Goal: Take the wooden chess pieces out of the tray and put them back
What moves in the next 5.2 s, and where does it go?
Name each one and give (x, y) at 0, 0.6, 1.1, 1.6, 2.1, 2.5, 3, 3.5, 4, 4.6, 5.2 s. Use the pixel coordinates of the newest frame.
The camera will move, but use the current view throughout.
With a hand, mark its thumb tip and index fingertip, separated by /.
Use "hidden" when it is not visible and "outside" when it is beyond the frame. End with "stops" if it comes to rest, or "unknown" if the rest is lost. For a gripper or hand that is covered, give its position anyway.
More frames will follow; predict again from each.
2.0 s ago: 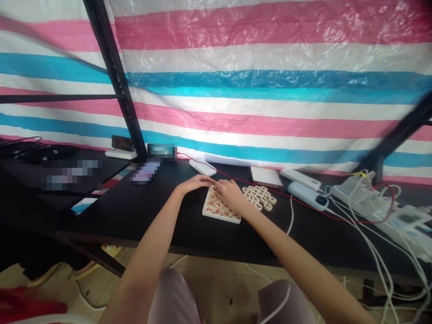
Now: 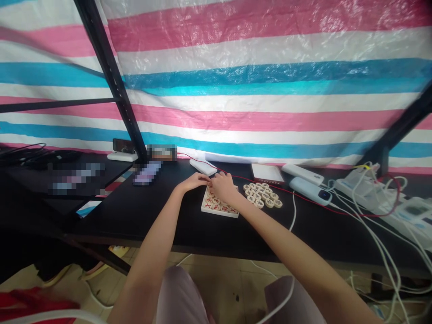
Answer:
white square tray: (220, 202) (220, 202) (213, 200) (213, 200) (213, 202) (213, 202) (213, 202) (214, 201) (212, 200) (208, 201) (205, 197)
round wooden piece, red character: hidden (219, 178) (237, 187) stops
round wooden piece, red character: (218, 191) (218, 191) (218, 191) (218, 191) hidden hidden hidden (231, 184) (232, 187) hidden hidden
left hand: (209, 185)/(212, 184) (208, 184)/(212, 184) (205, 183)/(210, 183) (209, 184)/(208, 185) (208, 185)/(207, 186) (208, 186)/(207, 186) (207, 185)/(206, 185) (208, 185)/(207, 186) (206, 184)/(205, 185) (204, 183)/(203, 184) (201, 182)/(200, 182)
right hand: (210, 187)/(212, 185) (218, 177)/(221, 179) (236, 186)/(238, 186) (228, 186)/(226, 182) (208, 189)/(214, 190) (207, 190)/(210, 189) (209, 186)/(209, 183) (230, 184)/(231, 184) (232, 186)/(232, 186) (213, 187)/(208, 189) (226, 186)/(228, 184)

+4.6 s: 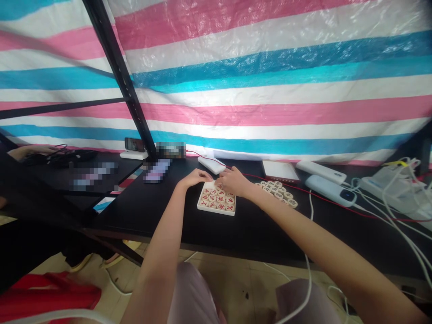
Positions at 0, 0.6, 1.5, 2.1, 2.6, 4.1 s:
white square tray: (217, 199) (214, 195) (213, 194) (211, 193) (208, 188) (205, 194)
round wooden piece, red character: (237, 190) (237, 190) (226, 186) (222, 177) (229, 184) (229, 185)
round wooden piece, red character: (213, 192) (213, 192) (213, 192) (213, 192) (213, 192) (229, 193)
left hand: (212, 181)/(212, 181) (209, 180)/(209, 180) (208, 179)/(207, 180) (206, 179)/(205, 179) (202, 175)/(201, 175) (202, 178)/(202, 178)
right hand: (222, 185)/(217, 187) (236, 184)/(237, 182) (226, 181)/(225, 184) (223, 178)/(223, 176) (229, 184)/(230, 183) (232, 195)/(229, 190)

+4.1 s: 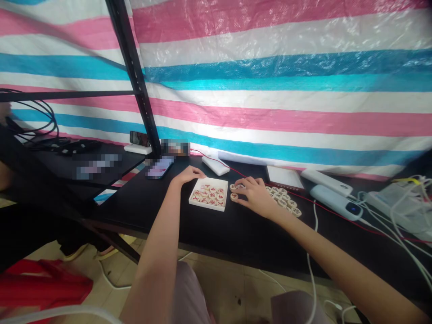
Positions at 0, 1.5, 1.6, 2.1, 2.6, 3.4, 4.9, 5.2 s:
round wooden piece, red character: (207, 188) (207, 189) (207, 189) (212, 187) (212, 189) (243, 198) (240, 194) (240, 194)
round wooden piece, red character: (213, 189) hidden hidden hidden hidden hidden (248, 198) (247, 196)
right hand: (235, 199)/(232, 193) (205, 193)/(206, 190) (205, 193)/(205, 190) (211, 190)/(209, 190) (218, 191)/(210, 192) (244, 198)/(246, 197) (253, 198)/(254, 200) (253, 197)/(255, 198)

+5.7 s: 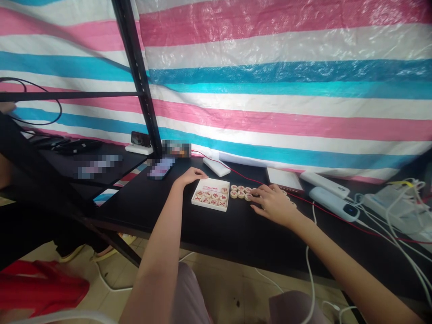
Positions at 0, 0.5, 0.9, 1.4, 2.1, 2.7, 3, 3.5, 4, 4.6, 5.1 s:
round wooden piece, red character: (224, 191) (225, 188) (229, 172) (258, 199) (257, 196) (257, 197) (257, 197) hidden hidden hidden hidden
round wooden piece, red character: (207, 195) (207, 195) (207, 195) (207, 195) (207, 195) (207, 193) (208, 192) (228, 186) (238, 203) (234, 200) (234, 200)
round wooden piece, red character: (215, 196) (215, 196) (215, 196) (215, 196) (215, 196) (215, 196) (215, 196) (215, 196) (215, 196) (222, 190) (229, 185)
right hand: (252, 205)/(249, 198) (225, 191)/(226, 191) (232, 176)/(230, 174) (259, 198)/(263, 199) (258, 196)/(261, 199) (211, 194)/(208, 193) (207, 195)/(205, 193) (225, 189)/(227, 186) (239, 204)/(238, 200) (228, 191)/(224, 189) (227, 188)/(227, 186)

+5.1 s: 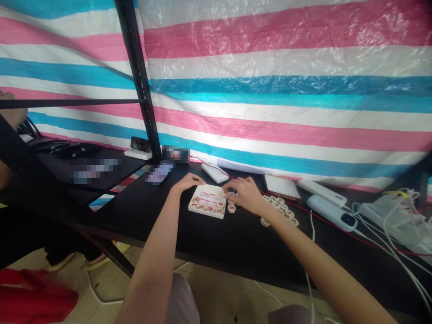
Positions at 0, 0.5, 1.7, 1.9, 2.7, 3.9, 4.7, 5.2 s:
round wooden piece, red character: (226, 193) (239, 210) stops
round wooden piece, red character: hidden hidden (233, 192) (249, 207) hidden (247, 209) (247, 209) hidden
round wooden piece, red character: (219, 211) (219, 211) (219, 211) (219, 211) (221, 209) (256, 210) (255, 212) hidden
right hand: (224, 196)/(224, 193) (246, 214)/(240, 211) (235, 195)/(233, 192) (251, 208)/(250, 203) (221, 207)/(221, 210) (257, 207)/(255, 202) (253, 206)/(249, 204) (214, 211)/(211, 207)

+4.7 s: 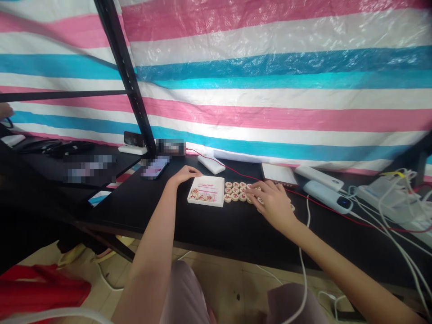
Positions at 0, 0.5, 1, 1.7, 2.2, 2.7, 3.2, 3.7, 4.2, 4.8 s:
round wooden piece, red character: (209, 198) (207, 198) (229, 200) (227, 205) stops
round wooden piece, red character: (201, 197) (201, 197) (201, 197) (201, 197) (212, 194) (224, 191) (235, 205) hidden hidden (235, 204)
round wooden piece, red character: (194, 191) (194, 191) (194, 191) (194, 191) (194, 191) (194, 191) (194, 191) (201, 187) (209, 183) (243, 206)
right hand: (248, 194)/(244, 193) (210, 201)/(207, 197) (233, 203)/(230, 198) (231, 205)/(226, 204) (198, 199)/(200, 200) (221, 191)/(222, 191) (241, 209)/(235, 208) (197, 195)/(192, 194) (210, 187)/(209, 187) (245, 208)/(243, 209)

